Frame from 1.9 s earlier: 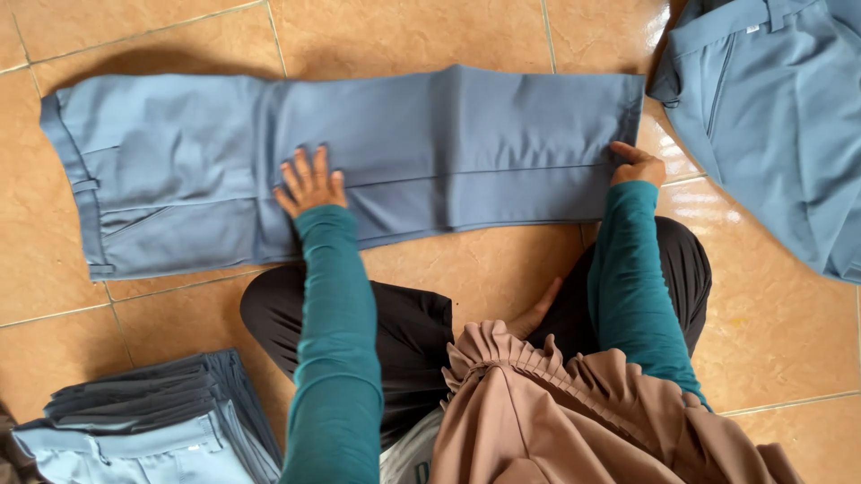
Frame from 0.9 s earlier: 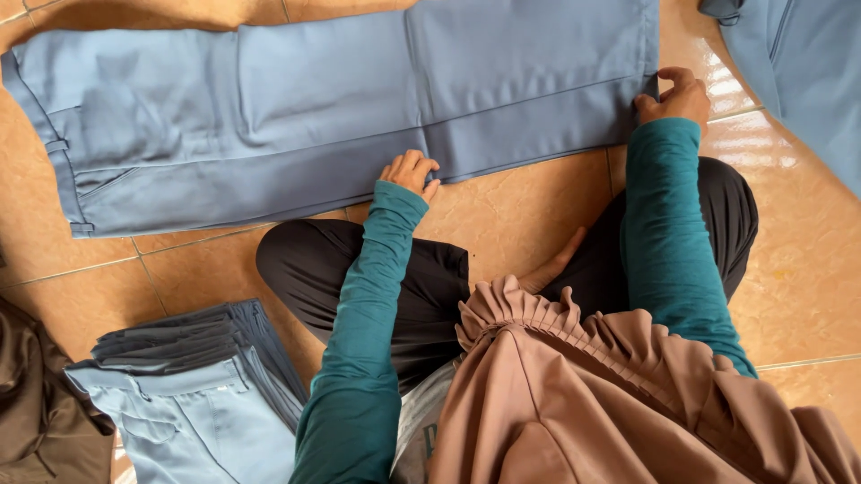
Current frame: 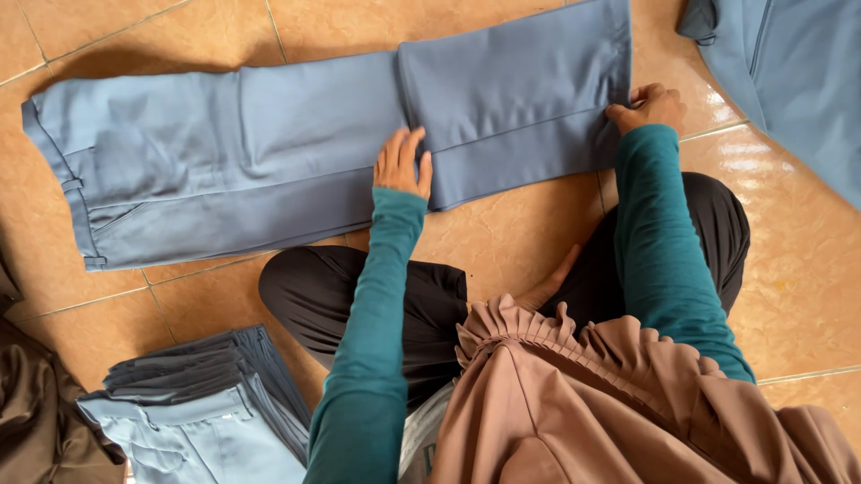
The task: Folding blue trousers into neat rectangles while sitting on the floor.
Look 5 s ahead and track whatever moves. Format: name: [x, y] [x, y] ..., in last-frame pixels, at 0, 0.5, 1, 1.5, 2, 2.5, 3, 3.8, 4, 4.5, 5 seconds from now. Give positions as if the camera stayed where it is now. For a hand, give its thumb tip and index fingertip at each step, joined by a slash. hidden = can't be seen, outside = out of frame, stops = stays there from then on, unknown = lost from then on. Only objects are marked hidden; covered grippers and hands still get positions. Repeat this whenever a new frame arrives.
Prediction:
blue trousers: [336, 145] [355, 145] [355, 145] [355, 145] [355, 145] [355, 145] [353, 149] [472, 132] [490, 126] [395, 137] [390, 133]
left hand: [428, 158]/[420, 135] [458, 117]/[430, 81] [483, 108]/[467, 69] [455, 194]/[436, 162] [506, 135]/[495, 99] [502, 136]/[491, 101] [492, 169]/[469, 138] [595, 168]/[578, 130] [605, 152]/[602, 123] [419, 162]/[408, 161] [411, 169]/[384, 145]
right hand: [618, 110]/[632, 105] [576, 99]/[599, 57] [620, 53]/[647, 10] [623, 47]/[645, 9] [571, 80]/[592, 37] [579, 98]/[586, 65] [609, 123]/[658, 88] [801, 87]/[785, 104] [765, 94]/[745, 92] [552, 103]/[551, 83] [577, 90]/[581, 66]

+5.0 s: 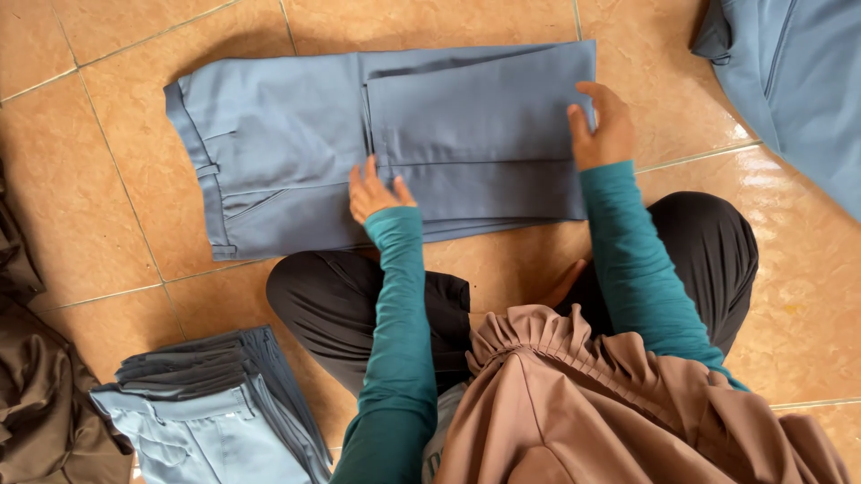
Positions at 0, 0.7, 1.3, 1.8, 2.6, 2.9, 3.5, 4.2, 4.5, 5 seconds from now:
blue trousers: [383, 148] [388, 136] [388, 136] [388, 136] [373, 139] [377, 144] [493, 112] [476, 111] [495, 106] [499, 102]
left hand: [405, 182]/[378, 158] [443, 139]/[410, 115] [438, 130]/[407, 104] [460, 139]/[436, 111] [383, 198]/[360, 173] [412, 223]/[389, 190] [521, 229]/[500, 187] [553, 235]/[552, 228] [427, 181]/[406, 165] [421, 192]/[398, 163]
right hand: [572, 112]/[577, 89] [558, 110]/[580, 74] [539, 111]/[554, 75] [528, 115]/[539, 78] [549, 132]/[569, 102] [547, 137]/[569, 133] [645, 66]/[655, 26] [523, 157]/[523, 131] [543, 146]/[543, 119] [530, 138]/[530, 118]

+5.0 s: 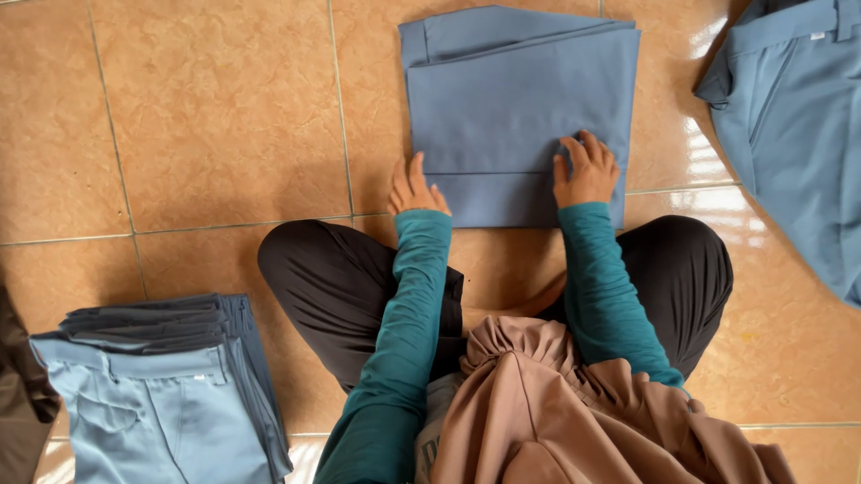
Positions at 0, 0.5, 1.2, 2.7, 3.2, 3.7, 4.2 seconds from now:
blue trousers: [518, 121] [518, 121] [518, 121] [518, 121] [529, 137] [477, 167] [453, 147]
left hand: [438, 188]/[424, 155] [510, 159]/[507, 128] [518, 153]/[517, 120] [520, 167]/[518, 139] [467, 187]/[427, 165] [449, 208]/[426, 206] [496, 146]/[472, 111]
right hand: [553, 161]/[558, 143] [580, 138]/[599, 111] [616, 57]/[648, 27] [592, 164]/[623, 139] [567, 193]/[598, 157] [546, 247]/[525, 196] [522, 230]/[529, 214]

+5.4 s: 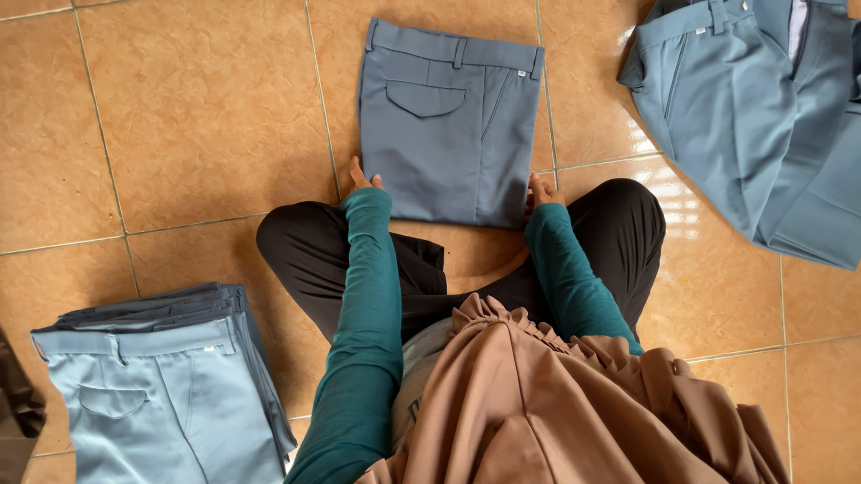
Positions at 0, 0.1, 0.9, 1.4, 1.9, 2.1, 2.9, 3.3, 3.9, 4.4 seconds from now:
blue trousers: [448, 128] [449, 128] [455, 121] [455, 121] [455, 121] [455, 121] [472, 125] [425, 164] outside outside
left hand: [375, 175]/[353, 159] [371, 179]/[355, 159] [393, 164]/[365, 139] [437, 165]/[429, 138] [474, 162]/[467, 132] [436, 146]/[425, 120] [426, 138]/[399, 142] [350, 130]/[331, 129] outside outside
right hand: [519, 174]/[527, 187] [517, 186]/[524, 189] [518, 179]/[538, 160] [489, 181]/[500, 154] [490, 181]/[501, 154] [492, 180]/[503, 154] [517, 143]/[540, 130] [472, 144]/[490, 122] [261, 481]/[255, 467] [277, 473]/[272, 464]

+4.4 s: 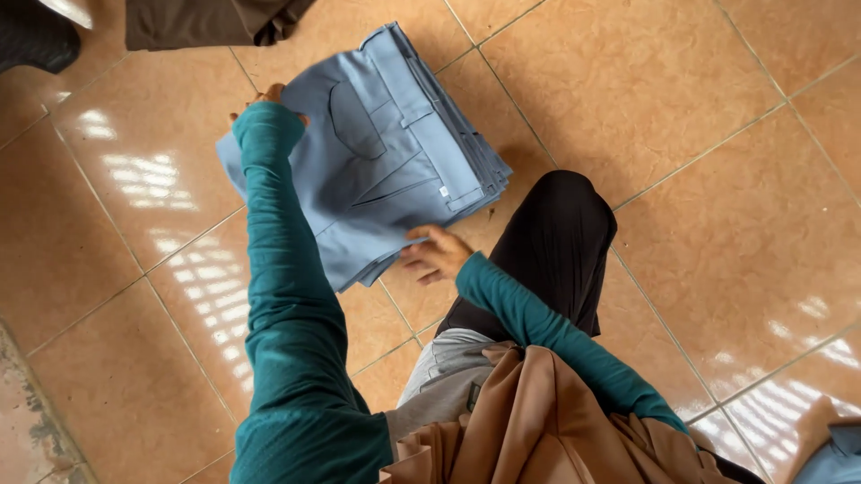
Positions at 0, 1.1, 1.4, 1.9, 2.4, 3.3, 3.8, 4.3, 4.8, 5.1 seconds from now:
blue trousers: [370, 161] [435, 136] [435, 136] [435, 136] hidden hidden hidden hidden hidden hidden
blue trousers with open fly: [837, 460] [837, 460] [837, 460] [837, 460] [837, 460] outside outside outside stops
left hand: [309, 124]/[280, 90] [573, 154]/[568, 118] [670, 197]/[681, 165] [750, 326]/[765, 303] [769, 434]/[785, 425] outside [800, 430]/[815, 447] [728, 322]/[736, 313] [764, 336]/[739, 299] [743, 306]/[717, 269]
right hand: [416, 247]/[409, 236] [578, 169]/[604, 138] [674, 207]/[708, 189] [750, 342]/[779, 344] [763, 453]/[776, 462] outside outside [765, 434]/[798, 445] [728, 419]/[769, 436] [736, 392]/[785, 404]

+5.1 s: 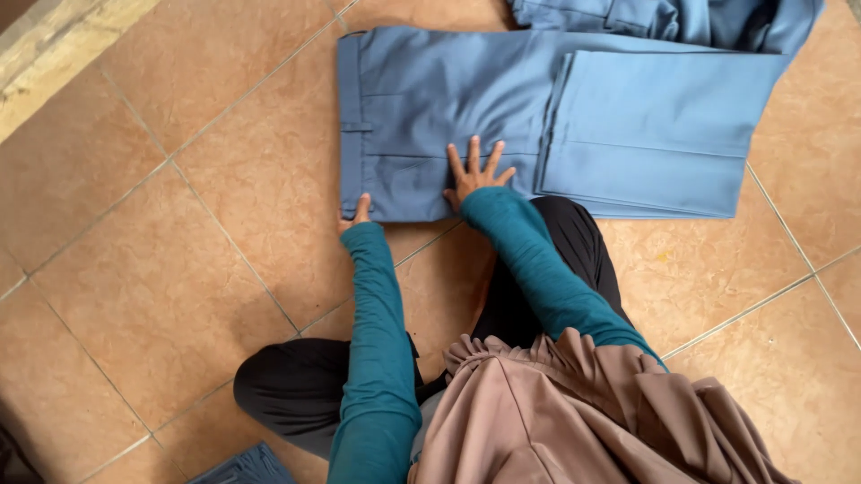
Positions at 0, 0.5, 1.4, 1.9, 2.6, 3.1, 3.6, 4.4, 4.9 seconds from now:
blue trousers: [545, 129] [348, 212] [255, 306] [227, 365] [188, 367] [164, 394] [164, 394] [238, 318] outside
left hand: [370, 188]/[347, 203] [251, 316]/[236, 347] [328, 272]/[311, 251] [328, 233]/[291, 229] [306, 230]/[272, 225] [334, 225]/[311, 205] [339, 211]/[307, 196] [401, 225]/[369, 214] [443, 209]/[409, 193]
right hand: [446, 197]/[451, 150] [389, 250]/[360, 235] [425, 226]/[400, 220] [470, 197]/[448, 186] [491, 154]/[478, 136] [387, 202]/[371, 179] [438, 169]/[431, 138] [514, 114]/[529, 93] [478, 112]/[478, 69]

